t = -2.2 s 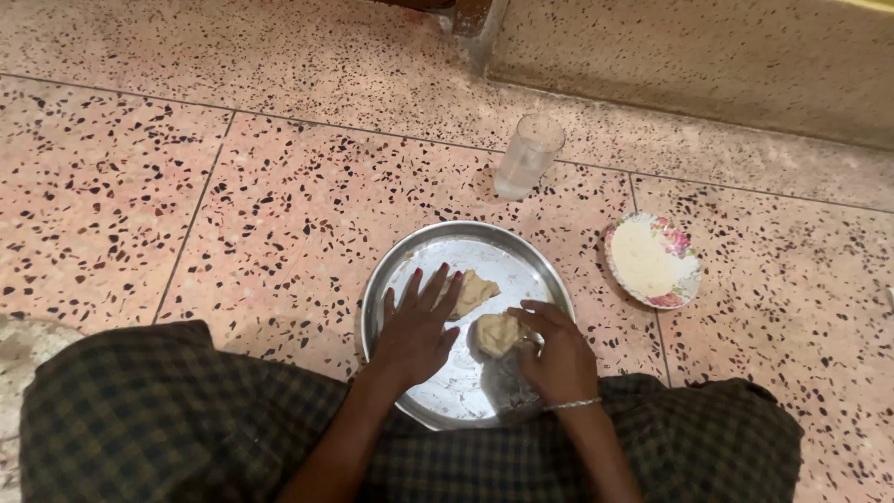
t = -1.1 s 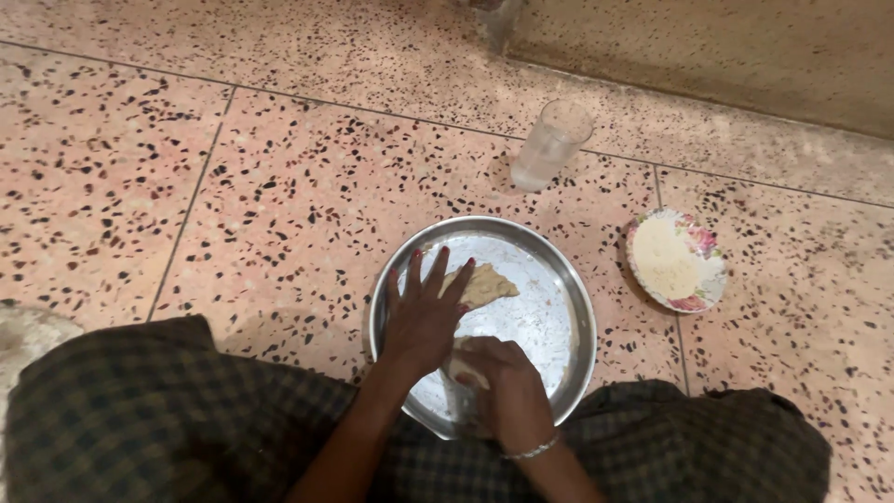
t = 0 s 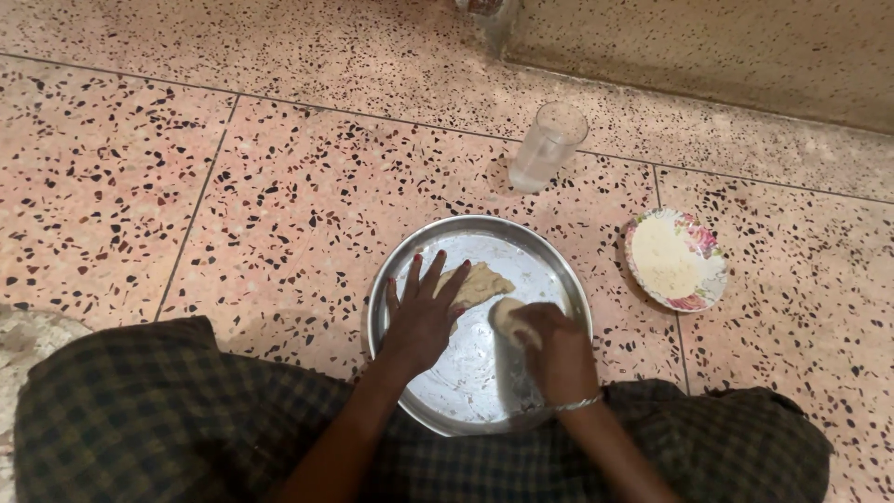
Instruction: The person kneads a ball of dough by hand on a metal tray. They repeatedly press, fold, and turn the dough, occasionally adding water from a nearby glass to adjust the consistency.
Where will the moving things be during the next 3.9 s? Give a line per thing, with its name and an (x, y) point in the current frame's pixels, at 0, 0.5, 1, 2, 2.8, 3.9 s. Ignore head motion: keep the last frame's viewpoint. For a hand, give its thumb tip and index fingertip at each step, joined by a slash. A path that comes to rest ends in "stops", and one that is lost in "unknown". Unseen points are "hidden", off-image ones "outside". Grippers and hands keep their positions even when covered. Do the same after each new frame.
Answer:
ball of dough: (514, 320) (486, 330) (474, 325) (472, 292) (439, 314) (462, 297)
left hand: (464, 307)/(467, 264) (460, 307)/(466, 261) (443, 300)/(463, 262) (437, 290)/(439, 242) (380, 277)/(409, 222) (401, 263)/(410, 223)
right hand: (518, 333)/(514, 315) (546, 343)/(521, 351) (495, 345)/(462, 309) (472, 324)/(457, 281) (452, 323)/(443, 295) (444, 337)/(447, 266)

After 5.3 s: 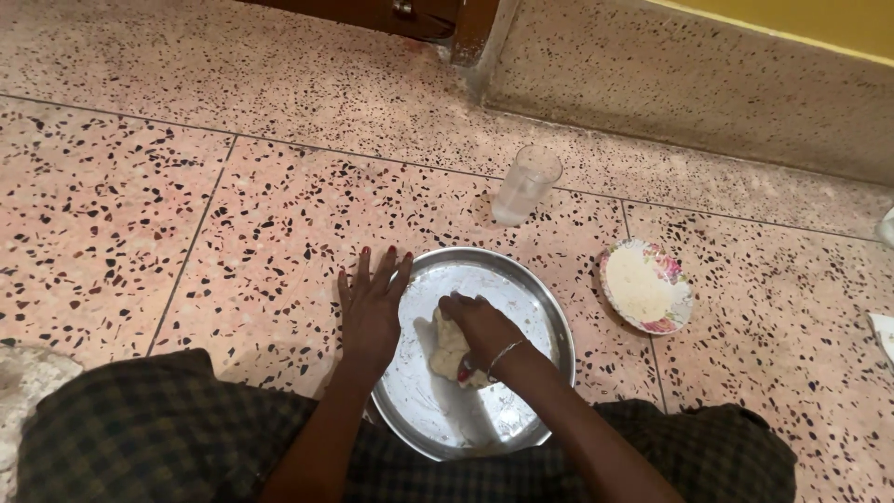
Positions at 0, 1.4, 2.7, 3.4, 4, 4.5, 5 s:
ball of dough: (455, 349) (463, 353) (493, 359) (472, 334) (485, 349) (487, 355) (478, 325)
right hand: (460, 374)/(444, 314) (438, 398)/(446, 329) (487, 366)/(501, 357) (472, 314)/(465, 305) (457, 364)/(469, 322) (499, 380)/(464, 344) (487, 322)/(477, 301)

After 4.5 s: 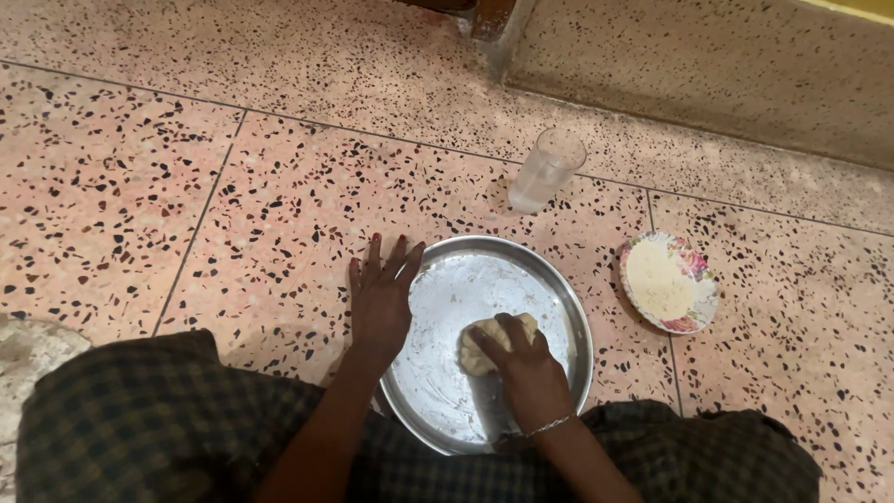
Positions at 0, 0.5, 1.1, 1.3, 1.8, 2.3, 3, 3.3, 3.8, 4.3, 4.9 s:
ball of dough: (494, 344) (486, 313) (485, 324) (487, 337) (488, 339) (486, 318) (484, 348) (473, 337) stops
left hand: (392, 291)/(419, 246) (389, 294)/(420, 247) (395, 289)/(415, 243) (391, 288)/(416, 242) (389, 292)/(411, 240) (386, 288)/(412, 238) (507, 322)/(493, 286) (524, 326)/(488, 322) (512, 282)/(480, 310) (495, 279)/(487, 262) (466, 307)/(458, 292)
right hand: (505, 370)/(471, 332) (496, 311)/(487, 289) (487, 334)/(481, 305) (472, 365)/(479, 321) (483, 362)/(497, 327) (473, 351)/(489, 334) (512, 354)/(513, 326) (522, 356)/(518, 331) (528, 350)/(526, 330) (525, 353)/(522, 326) (493, 343)/(503, 323)

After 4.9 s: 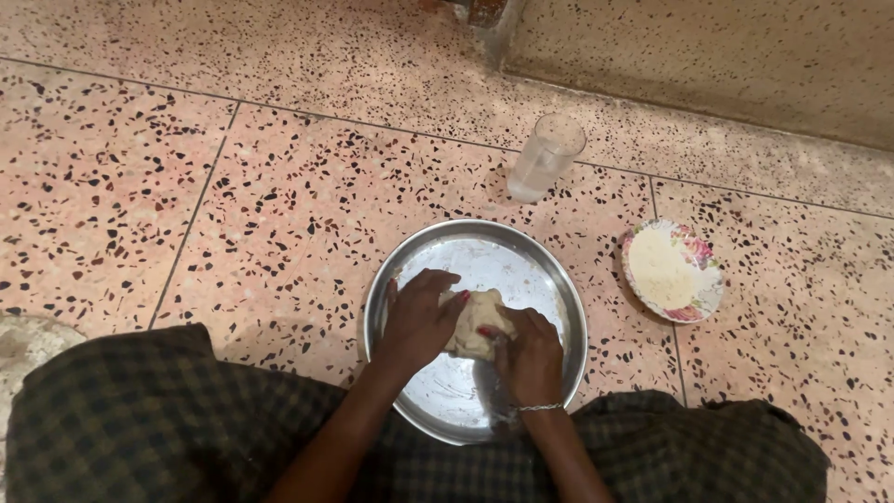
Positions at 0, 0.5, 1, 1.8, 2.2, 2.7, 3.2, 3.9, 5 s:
clear drinking glass: (545, 158) (545, 158) (545, 158) (545, 158) (545, 158) (545, 158) (520, 180) (460, 252) (434, 251)
left hand: (464, 296)/(456, 281) (425, 242)/(464, 243) (460, 297)/(445, 235) (336, 248)/(305, 188) (406, 222)/(381, 163) (469, 197)/(451, 141) (492, 234)/(461, 144) (455, 286)/(444, 211) (439, 283)/(451, 218)
right hand: (492, 332)/(501, 311) (502, 321)/(514, 315) (471, 326)/(498, 267) (347, 280)/(359, 215) (437, 247)/(453, 194) (526, 181)/(568, 136) (539, 211)/(539, 190) (530, 250)/(504, 242) (497, 286)/(481, 281)

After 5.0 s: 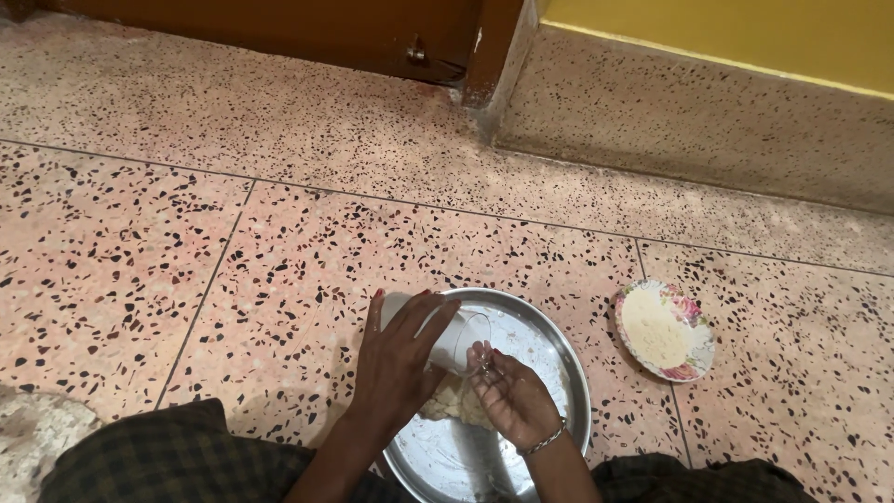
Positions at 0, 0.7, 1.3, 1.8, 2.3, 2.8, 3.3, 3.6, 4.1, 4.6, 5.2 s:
ball of dough: (461, 397) (461, 397) (461, 397) (462, 389) (488, 382) (463, 380) (468, 333) (452, 378) (462, 372) (451, 357) (470, 392)
clear drinking glass: (439, 333) (441, 331) (447, 331) (483, 256) (529, 235) stops
left hand: (444, 362)/(454, 302) (442, 363)/(455, 303) (449, 370)/(459, 303) (499, 284)/(465, 223) (547, 262)/(516, 210) (461, 302)/(418, 243) (406, 324)/(417, 300) stops
right hand: (500, 355)/(484, 351) (482, 376)/(474, 364) (490, 376)/(480, 365) (474, 408)/(460, 386) (475, 408)/(467, 378) (483, 392)/(465, 359) (487, 336)/(474, 311) (462, 391)/(447, 370) (454, 389)/(426, 350) (461, 360)/(448, 339) (487, 426)/(444, 382)

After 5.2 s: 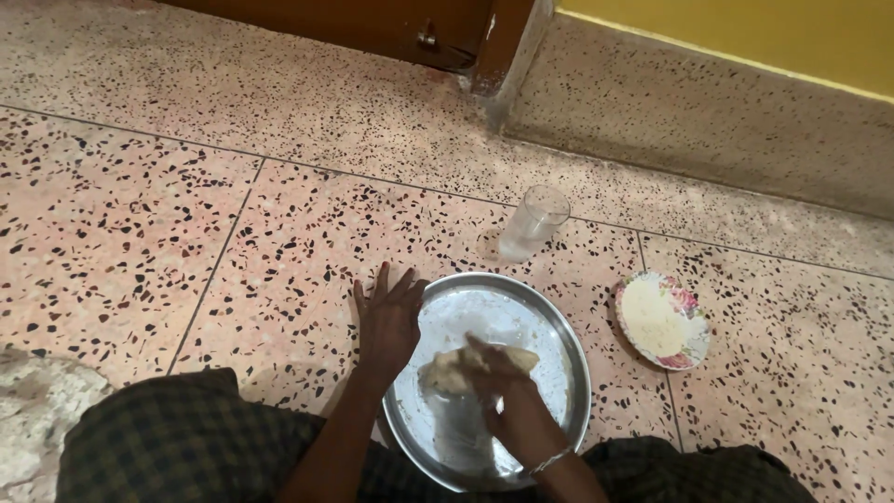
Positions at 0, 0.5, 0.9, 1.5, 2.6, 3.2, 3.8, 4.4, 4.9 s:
ball of dough: (475, 367) (458, 372) (456, 350) (481, 366) (475, 348) (475, 341) (483, 342) (485, 356) (491, 358)
left hand: (416, 301)/(423, 283) (412, 305)/(422, 284) (422, 307)/(427, 277) (461, 370)/(462, 345) (471, 409)/(479, 314) (469, 362)/(469, 329) (448, 333)/(455, 322) (446, 380)/(463, 330) (456, 355)/(456, 333)
right hand: (491, 399)/(451, 356) (478, 375)/(465, 349) (482, 340)/(472, 325) (512, 383)/(493, 340) (484, 405)/(471, 367) (479, 348)/(475, 324) (508, 333)/(508, 320) (500, 401)/(492, 341) (517, 384)/(522, 340)

